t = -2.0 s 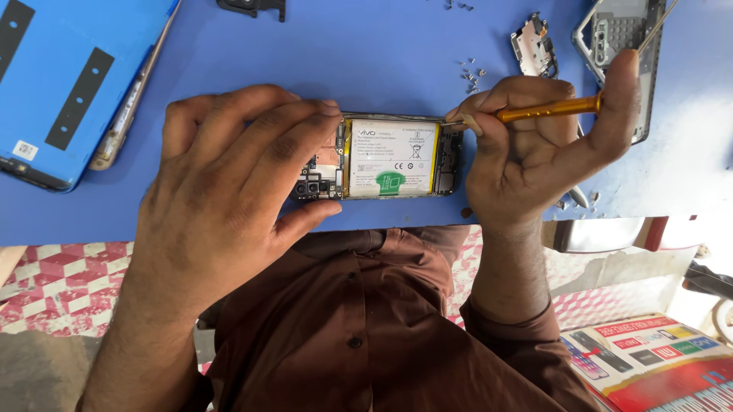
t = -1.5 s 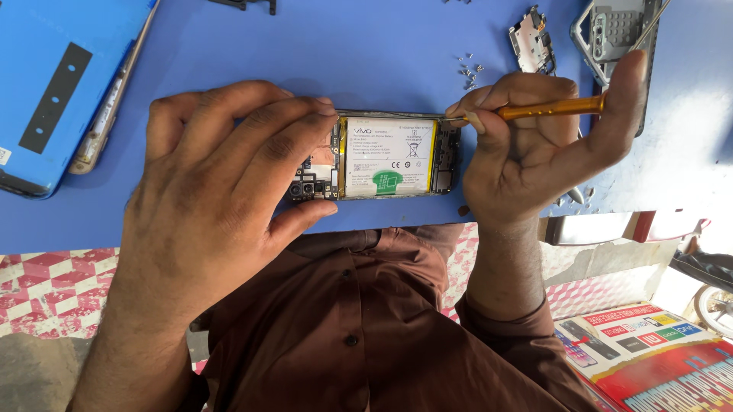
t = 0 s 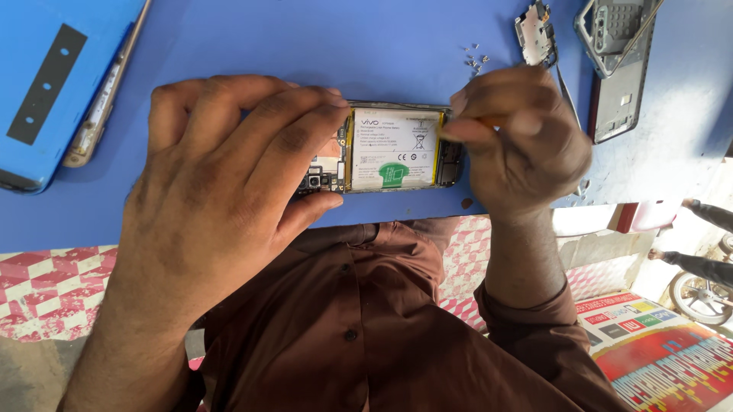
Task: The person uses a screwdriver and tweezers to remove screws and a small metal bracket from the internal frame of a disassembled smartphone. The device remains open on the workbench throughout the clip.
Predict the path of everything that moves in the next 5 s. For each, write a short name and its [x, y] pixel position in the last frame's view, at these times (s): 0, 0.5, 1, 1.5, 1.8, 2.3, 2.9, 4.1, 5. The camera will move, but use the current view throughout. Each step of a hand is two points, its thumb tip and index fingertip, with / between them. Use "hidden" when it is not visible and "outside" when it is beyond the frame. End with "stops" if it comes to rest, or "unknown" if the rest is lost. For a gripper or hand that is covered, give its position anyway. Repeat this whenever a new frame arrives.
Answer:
gold precision screwdriver: [490, 121] [492, 127] [491, 124] [491, 124] [475, 126] [496, 116] [490, 122] [505, 140] [569, 108]
opened Vivo smartphone: [376, 148] [374, 150] [371, 148] [369, 151] [367, 149] [365, 148] [363, 154] [361, 161] [367, 151]
left hand: [341, 205]/[331, 109] [336, 208]/[328, 111] [335, 208]/[328, 107] [330, 211]/[323, 117] [329, 208]/[321, 115] [324, 205]/[317, 115] [328, 221]/[319, 98] [317, 225]/[307, 108] [313, 211]/[307, 93]
right hand: [442, 140]/[508, 110] [484, 128]/[530, 116] [474, 129]/[527, 111] [483, 126]/[528, 109] [468, 125]/[483, 120] [483, 93]/[544, 77] [487, 104]/[523, 80] [472, 140]/[519, 109] [533, 115]/[616, 94]

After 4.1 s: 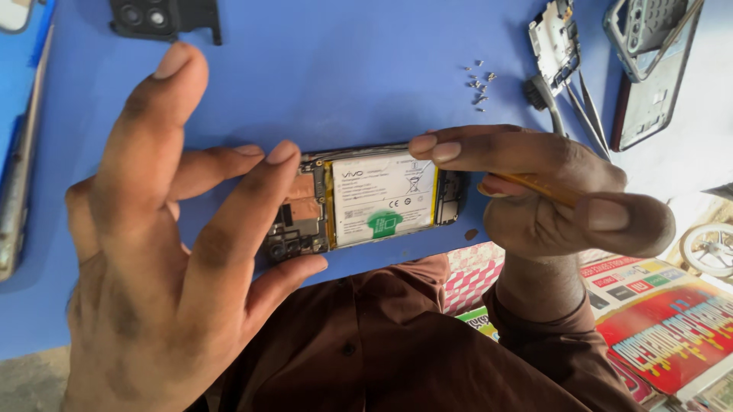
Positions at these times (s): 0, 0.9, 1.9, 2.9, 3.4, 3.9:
gold precision screwdriver: [541, 188] [629, 139] [624, 176] [611, 78] [412, 62] [382, 55]
opened Vivo smartphone: [362, 199] [369, 184] [327, 256] [378, 190] [378, 206] [377, 203]
left hand: [317, 266]/[290, 154] [312, 248]/[289, 132] [208, 219]/[269, 244] [316, 258]/[306, 163] [336, 258]/[312, 175] [332, 257]/[315, 177]
right hand: [497, 175]/[562, 157] [577, 142]/[699, 125] [581, 204]/[643, 153] [572, 111]/[632, 76] [434, 61]/[434, 55] [480, 41]/[504, 15]

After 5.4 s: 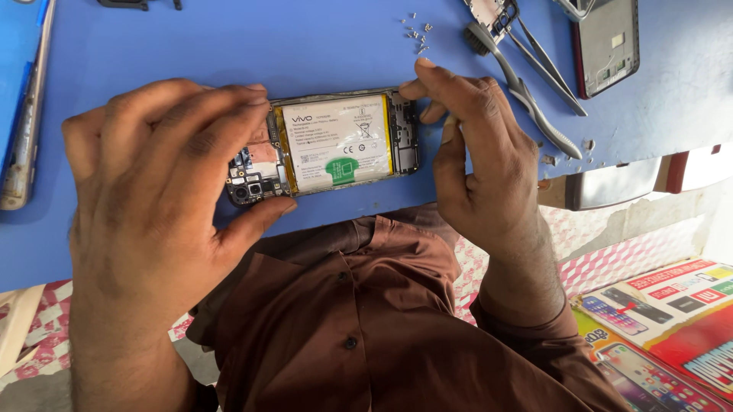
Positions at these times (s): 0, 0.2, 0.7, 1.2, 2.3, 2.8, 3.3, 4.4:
left hand: [295, 213]/[257, 111] [291, 210]/[256, 111] [291, 194]/[258, 116] [292, 198]/[258, 117] [292, 210]/[256, 117] [286, 213]/[255, 122] [283, 217]/[251, 133] [279, 219]/[252, 129]
right hand: [457, 127]/[429, 65] [460, 135]/[427, 51] [465, 115]/[411, 13] [462, 108]/[411, 12] [418, 170]/[468, 113] [426, 164]/[484, 117] [414, 170]/[469, 129] [407, 171]/[465, 139]

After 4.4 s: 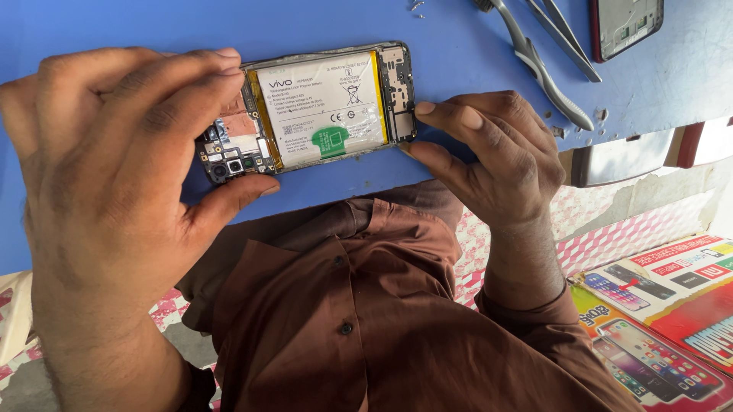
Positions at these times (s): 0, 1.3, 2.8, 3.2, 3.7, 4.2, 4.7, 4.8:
opened Vivo smartphone: [305, 112] [304, 113] [276, 120] [296, 116] [299, 104] [297, 102] stops
left hand: [264, 196]/[227, 93] [273, 195]/[227, 95] [261, 205]/[189, 91] [275, 201]/[217, 80] [268, 200]/[210, 78] [258, 197]/[222, 78] stops
right hand: [402, 142]/[465, 100] [405, 145]/[446, 118] outside outside outside [444, 5]/outside [445, 16]/outside [445, 19]/outside

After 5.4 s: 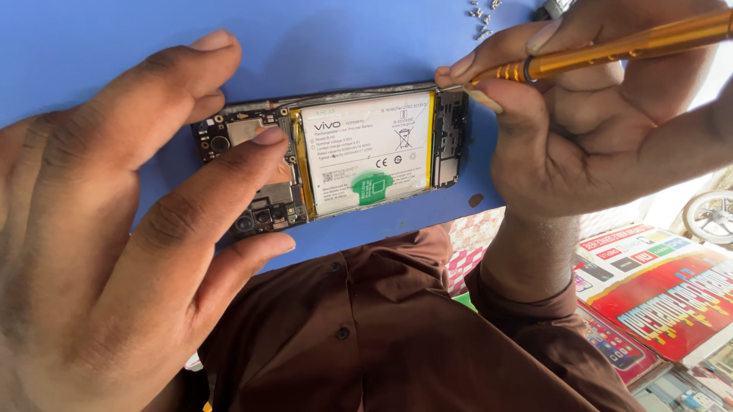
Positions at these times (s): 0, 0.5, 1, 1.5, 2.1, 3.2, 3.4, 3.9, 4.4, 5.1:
gold precision screwdriver: [584, 57] [558, 104] [568, 96] [562, 103] [536, 115] [539, 112] [537, 108] [544, 92] [536, 104] [537, 112]
left hand: [284, 246]/[271, 143] [282, 237]/[263, 147] [278, 237]/[266, 144] [280, 239]/[268, 143] [286, 252]/[261, 154] [289, 252]/[263, 158] [289, 251]/[261, 159] [287, 248]/[258, 154] stops
right hand: [508, 70]/[699, 39] [485, 93]/[479, 100] [500, 77]/[486, 99] [508, 87]/[509, 81] [477, 90]/[547, 91] [476, 108]/[503, 80] [488, 97]/[492, 80] [476, 88]/[634, 56] [481, 126]/[567, 87] [490, 102]/[581, 75]

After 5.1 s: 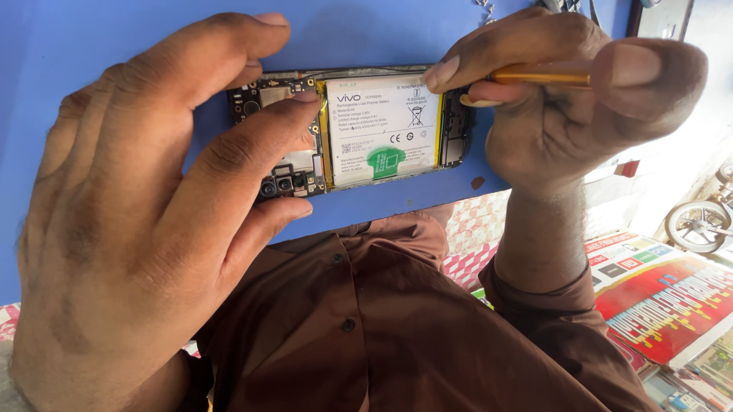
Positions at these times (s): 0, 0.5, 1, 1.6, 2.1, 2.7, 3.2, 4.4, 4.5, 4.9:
gold precision screwdriver: [538, 78] [556, 56] [569, 49] [569, 58] [564, 53] [528, 88] [514, 100] [476, 130] [473, 129] [514, 94]
opened Vivo smartphone: [354, 129] [353, 131] [354, 130] [352, 131] [352, 127] [350, 128] [346, 134] [341, 137] [340, 139] [335, 139]
left hand: [310, 207]/[294, 109] [309, 209]/[293, 109] [305, 211]/[292, 111] [310, 208]/[294, 111] [305, 204]/[296, 109] [303, 204]/[293, 104] [303, 201]/[310, 102] [309, 208]/[308, 118] [310, 211]/[309, 123] [313, 220]/[313, 132]
right hand: [498, 72]/[577, 43] [502, 52]/[501, 62] [488, 50]/[643, 4] [481, 60]/[714, 45] [497, 66]/[549, 42] [462, 72]/[499, 55] [464, 75]/[458, 88] [463, 138]/[468, 134] [452, 130]/[461, 115] [462, 116]/[477, 90]

